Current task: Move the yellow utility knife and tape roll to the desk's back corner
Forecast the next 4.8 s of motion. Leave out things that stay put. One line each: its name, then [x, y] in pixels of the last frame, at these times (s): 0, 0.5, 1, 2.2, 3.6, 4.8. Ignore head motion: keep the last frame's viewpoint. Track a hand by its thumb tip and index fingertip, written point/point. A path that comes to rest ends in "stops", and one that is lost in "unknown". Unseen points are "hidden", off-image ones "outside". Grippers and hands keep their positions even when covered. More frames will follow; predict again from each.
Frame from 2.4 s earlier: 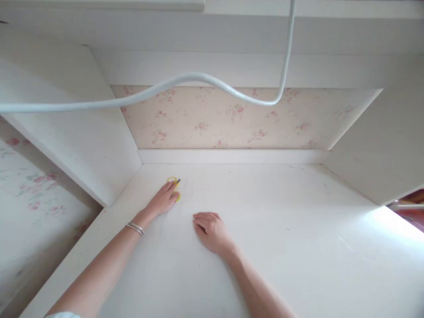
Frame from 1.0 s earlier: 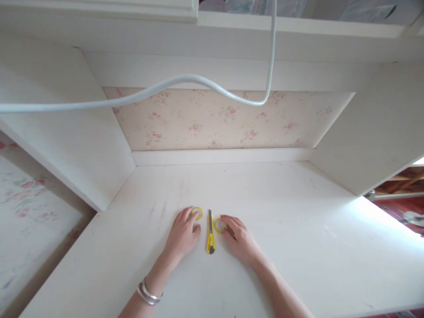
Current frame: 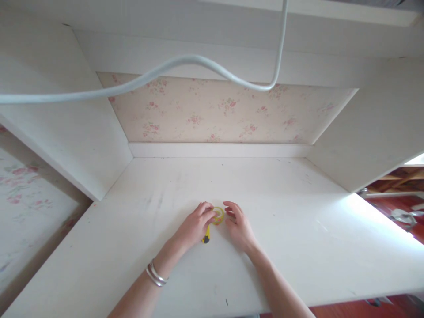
yellow utility knife: [207, 231] [207, 231] [207, 231] [205, 223] [250, 224] [260, 218]
yellow tape roll: [217, 214] [216, 215] [216, 215] [216, 218] [272, 213] [272, 213]
yellow tape roll: [218, 219] [216, 219] [215, 219] [217, 222] [271, 218] [271, 218]
left hand: [211, 218]/[221, 216] [205, 214]/[214, 207] [200, 216]/[204, 209] [201, 218]/[205, 210] [253, 222]/[244, 223] [193, 206]/[195, 216]
right hand: [230, 221]/[223, 206] [219, 223]/[216, 209] [217, 225]/[217, 208] [216, 227]/[216, 210] [295, 212]/[292, 207] [193, 205]/[194, 218]

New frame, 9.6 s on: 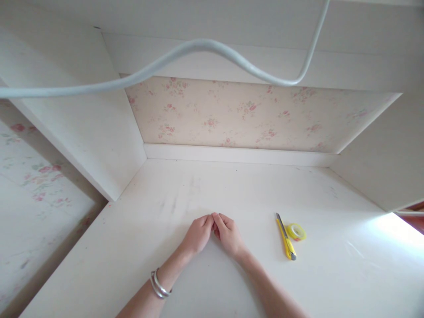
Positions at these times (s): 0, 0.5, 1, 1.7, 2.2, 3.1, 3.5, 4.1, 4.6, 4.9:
yellow utility knife: [286, 237] [286, 237] [286, 237] [286, 237] [271, 237] [202, 210] [195, 200] [177, 183] [172, 189] [172, 189]
yellow tape roll: [297, 231] [297, 231] [297, 231] [295, 232] [284, 235] [208, 218] [203, 208] [185, 193] [174, 185] [168, 180]
yellow tape roll: [295, 235] [295, 235] [295, 235] [294, 236] [282, 239] [208, 222] [200, 211] [182, 196] [173, 200] [173, 200]
left hand: [213, 214]/[213, 230] [213, 215]/[214, 230] [214, 215]/[215, 231] [217, 218]/[215, 233] [219, 224]/[217, 232] [208, 228]/[209, 208] [201, 214]/[204, 201] [182, 200]/[184, 192] unknown
right hand: [215, 214]/[216, 230] [215, 214]/[216, 230] [215, 215]/[217, 232] [298, 240]/[294, 222] [280, 241]/[280, 227] [218, 230]/[211, 210] [219, 223]/[214, 209] stops

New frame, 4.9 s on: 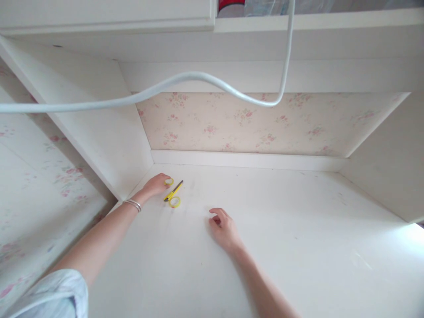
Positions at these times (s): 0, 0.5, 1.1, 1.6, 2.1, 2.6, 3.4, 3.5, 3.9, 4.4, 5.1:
yellow utility knife: [174, 191] [174, 191] [177, 184] [171, 183] stops
yellow tape roll: [174, 201] [174, 201] [176, 194] [175, 192] [172, 188] stops
left hand: [169, 186]/[170, 181] [171, 189]/[176, 178] [177, 192]/[180, 182] [180, 192]/[182, 183] [211, 223]/[219, 220] stops
right hand: [213, 220]/[209, 213] [214, 218]/[210, 213] [214, 219]/[209, 215] [212, 220]/[208, 218] [209, 236]/[203, 237] stops

